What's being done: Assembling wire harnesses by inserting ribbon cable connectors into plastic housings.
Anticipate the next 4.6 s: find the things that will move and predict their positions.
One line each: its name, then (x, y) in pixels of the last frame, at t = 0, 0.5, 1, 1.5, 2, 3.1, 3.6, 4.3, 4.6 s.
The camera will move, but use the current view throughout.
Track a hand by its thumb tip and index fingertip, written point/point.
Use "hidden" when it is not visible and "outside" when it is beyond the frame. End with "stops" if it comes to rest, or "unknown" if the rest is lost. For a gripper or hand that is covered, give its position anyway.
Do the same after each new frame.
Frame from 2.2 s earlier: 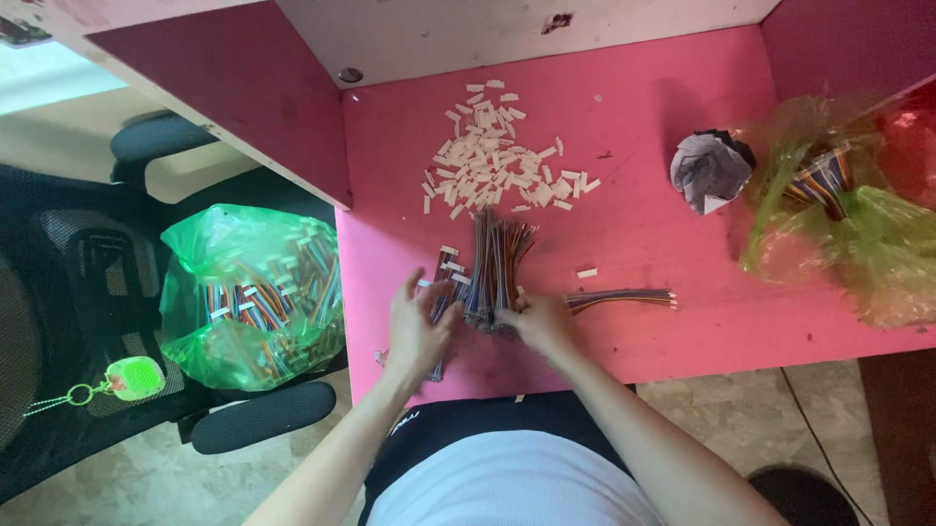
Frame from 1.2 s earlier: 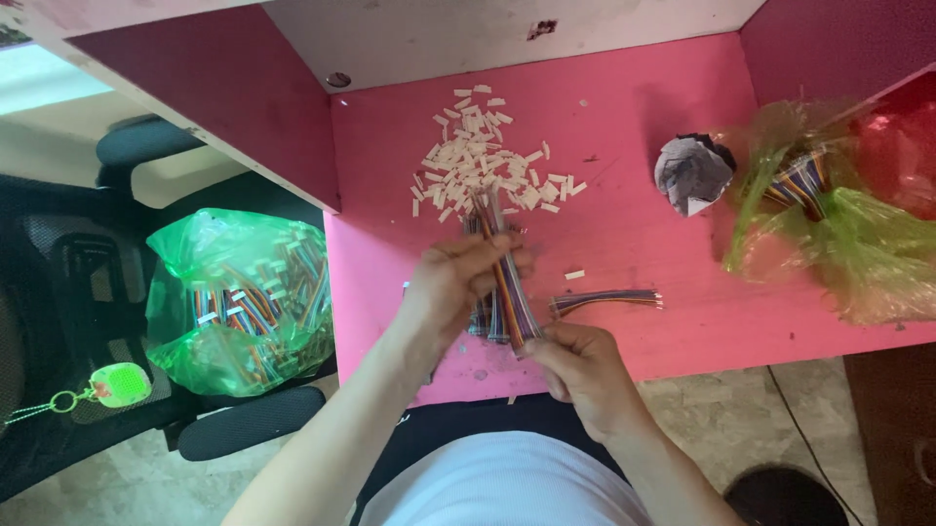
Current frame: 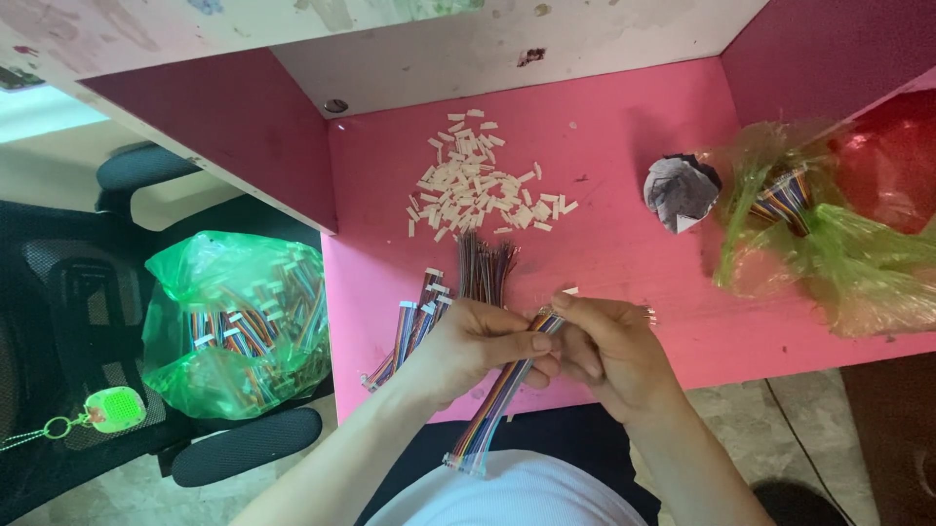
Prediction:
rainbow ribbon cable: (502, 390) (490, 385) (478, 376) (462, 380) (468, 385) (451, 366) stops
white plastic connector housing: hidden hidden (567, 342) (532, 331) (539, 346) (536, 349) (534, 350) (526, 347) (534, 349)
left hand: (544, 338)/(552, 347) (531, 332)/(546, 349) (510, 326)/(525, 333) (506, 343)/(517, 354) (515, 353)/(527, 364) (511, 355)/(506, 371) stops
right hand: (567, 295)/(578, 342) (559, 299)/(544, 332) (564, 318)/(540, 287) (553, 332)/(534, 317) (540, 345)/(521, 339) (552, 347)/(541, 343) (547, 350)/(533, 342) (538, 351)/(529, 337) (547, 348)/(533, 343)

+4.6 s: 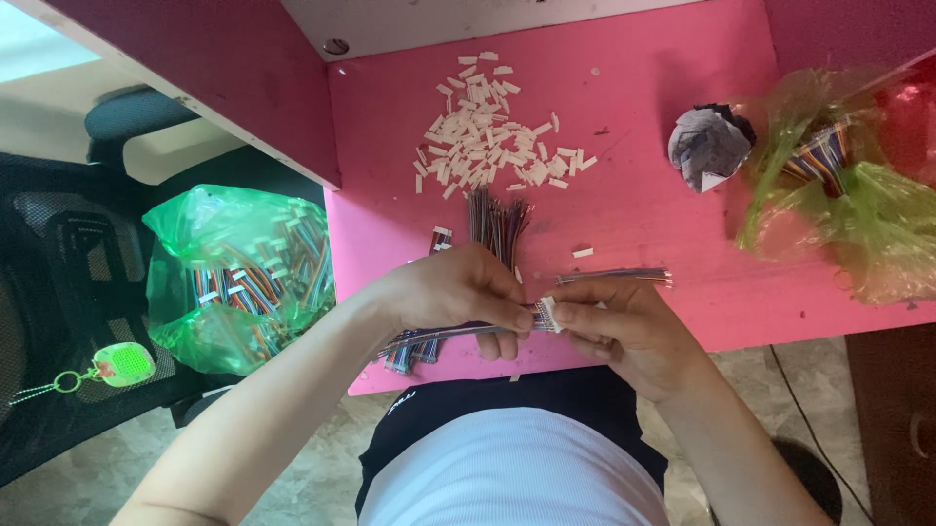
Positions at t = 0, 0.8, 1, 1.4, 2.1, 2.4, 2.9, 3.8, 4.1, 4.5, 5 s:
rainbow ribbon cable: (461, 329) (463, 336) (467, 335) (458, 340) (467, 321) (468, 327) (476, 313) (426, 319) (423, 293) stops
rainbow ribbon cable: hidden hidden hidden hidden hidden hidden hidden hidden hidden (521, 284) (537, 229)
white plastic connector housing: (551, 313) (542, 315) (547, 315) (544, 316) (544, 298) (544, 303) (545, 293) (437, 262) stops
left hand: (531, 323)/(521, 339) (525, 323)/(520, 338) (530, 321)/(521, 336) (530, 322)/(523, 339) (529, 309)/(523, 319) (521, 311)/(521, 330) (528, 304)/(521, 325) (436, 275)/(425, 257) (476, 290)/(474, 289) (495, 300)/(511, 302) (532, 293)/(539, 278)
right hand: (565, 312)/(550, 306) (547, 322)/(541, 311) (555, 314)/(547, 308) (552, 322)/(544, 312) (554, 300)/(544, 298) (551, 305)/(548, 298) (555, 296)/(551, 294) (498, 321)/(524, 316) (497, 312)/(512, 323) (526, 316)/(521, 322) (549, 311)/(534, 322)

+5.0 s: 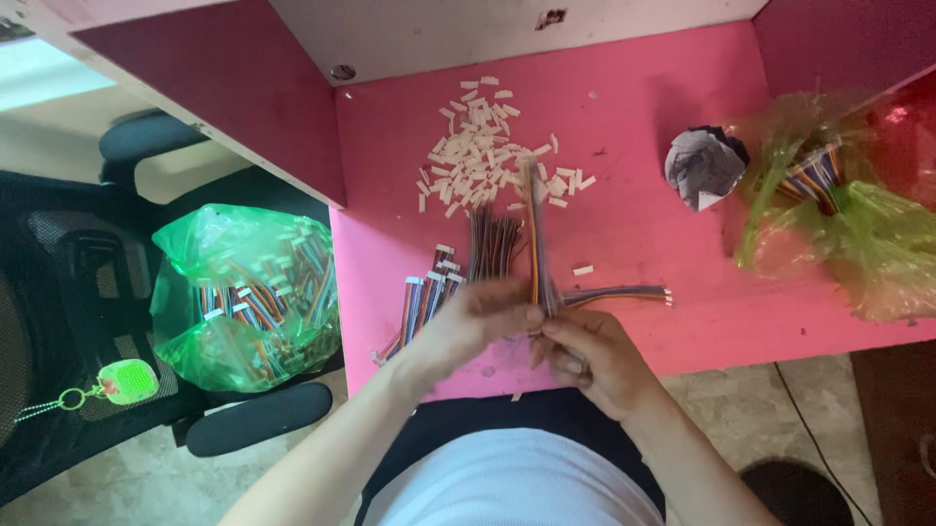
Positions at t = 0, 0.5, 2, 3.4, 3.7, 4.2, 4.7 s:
rainbow ribbon cable: (538, 248) (507, 286) (494, 368) (469, 379) (472, 384) (465, 372) (464, 366)
white plastic connector housing: hidden hidden hidden (543, 324) (555, 349) (556, 342) (554, 340)
left hand: (534, 311)/(540, 296) (488, 224)/(509, 223) (546, 322)/(542, 339) (529, 346)/(541, 355) (537, 357)/(543, 368) (530, 356)/(531, 369) (532, 354)/(529, 367)
right hand: (551, 329)/(536, 340) (523, 362)/(522, 390) (574, 279)/(573, 332) (565, 329)/(543, 309) (557, 332)/(536, 325) (574, 338)/(554, 329) (574, 336)/(556, 328)

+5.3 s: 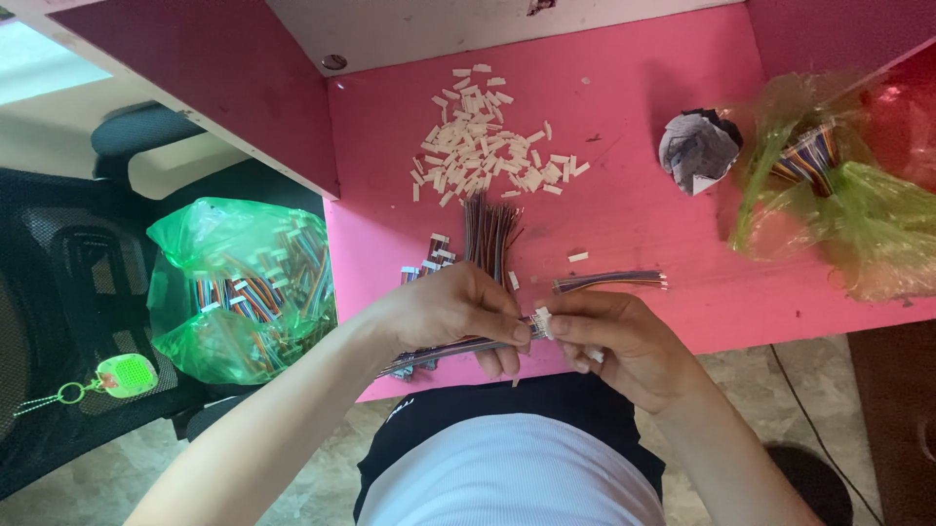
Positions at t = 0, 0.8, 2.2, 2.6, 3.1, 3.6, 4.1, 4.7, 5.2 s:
rainbow ribbon cable: (459, 346) (463, 347) (465, 336) (466, 338) (464, 333) (461, 323) (423, 313) (424, 290) (424, 290)
white plastic connector housing: (544, 321) (548, 328) (539, 321) (539, 325) (535, 315) (525, 307) (432, 259) stops
left hand: (525, 336)/(520, 351) (529, 340)/(518, 355) (527, 328)/(518, 343) (516, 323)/(503, 337) (520, 320)/(515, 335) (509, 321)/(496, 337) (428, 275)/(426, 275) (520, 267)/(536, 268) (543, 291)/(557, 290)
right hand: (563, 323)/(546, 312) (565, 328)/(547, 319) (546, 327)/(539, 310) (547, 329)/(536, 313) (538, 323)/(533, 312) (529, 316)/(522, 301) (492, 297)/(518, 284) (562, 293)/(550, 318) (544, 319)/(542, 330)

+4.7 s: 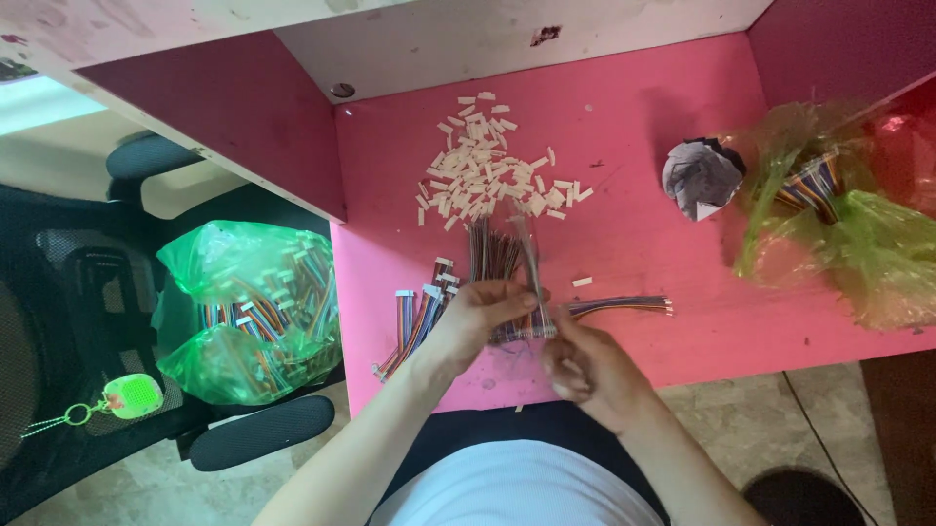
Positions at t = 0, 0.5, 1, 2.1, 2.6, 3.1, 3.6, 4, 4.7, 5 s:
rainbow ribbon cable: (534, 278) (531, 269) (518, 373) (513, 391) (503, 395) (472, 392) (472, 408) (468, 399) (462, 388) (462, 384)
white plastic connector housing: hidden hidden hidden hidden hidden (551, 320) (547, 357) stops
left hand: (524, 296)/(540, 296) (546, 321)/(560, 320) (558, 321)/(562, 330) (555, 339)/(566, 346) (552, 349)/(560, 359) (520, 343)/(533, 354) (526, 384)/(534, 397) (525, 371)/(536, 379) (519, 376)/(521, 388) (523, 373)/(523, 387)
right hand: (566, 322)/(554, 347) (547, 348)/(546, 359) (590, 301)/(570, 326) (583, 298)/(605, 362) (562, 318)/(544, 321) (570, 350)/(550, 305) (557, 364)/(544, 339) (554, 367)/(532, 347) (567, 362)/(544, 350) (568, 359)/(545, 349)

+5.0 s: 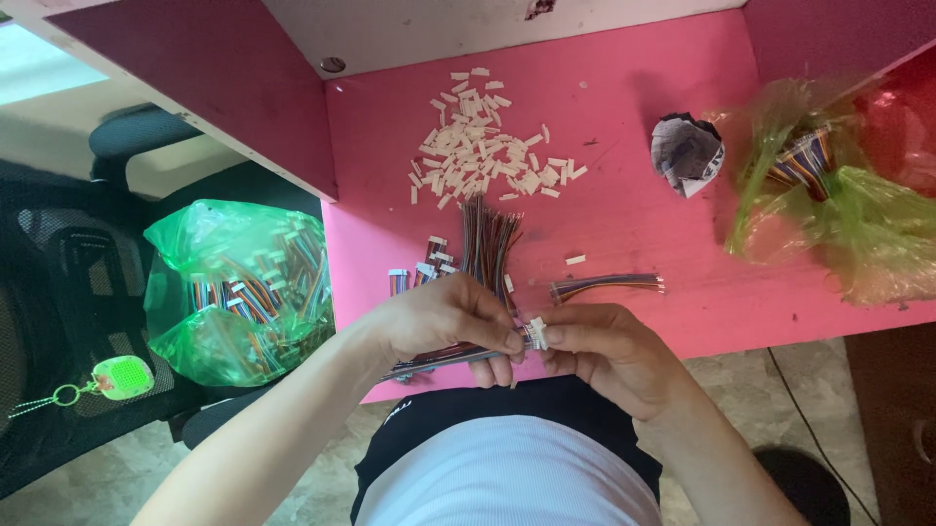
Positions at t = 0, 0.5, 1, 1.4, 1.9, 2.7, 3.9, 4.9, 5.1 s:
rainbow ribbon cable: (456, 357) (456, 353) (457, 351) (457, 347) (463, 349) (472, 354) (456, 325) (428, 316) (429, 328)
white plastic connector housing: (538, 333) (539, 333) (537, 331) (536, 327) (533, 320) (544, 320) (519, 312) hidden hidden
left hand: (517, 343)/(517, 358) (517, 345)/(516, 357) (519, 343)/(513, 354) (521, 343)/(514, 354) (521, 336)/(520, 347) (525, 327)/(525, 342) (507, 325)/(492, 334) (470, 270)/(466, 262) (468, 271)/(467, 256)
right hand: (562, 331)/(539, 321) (561, 331)/(541, 321) (560, 329)/(542, 322) (549, 332)/(537, 325) (542, 330)/(534, 317) (549, 323)/(543, 314) (528, 322)/(523, 311) (532, 268)/(536, 263) (508, 290)/(503, 269)

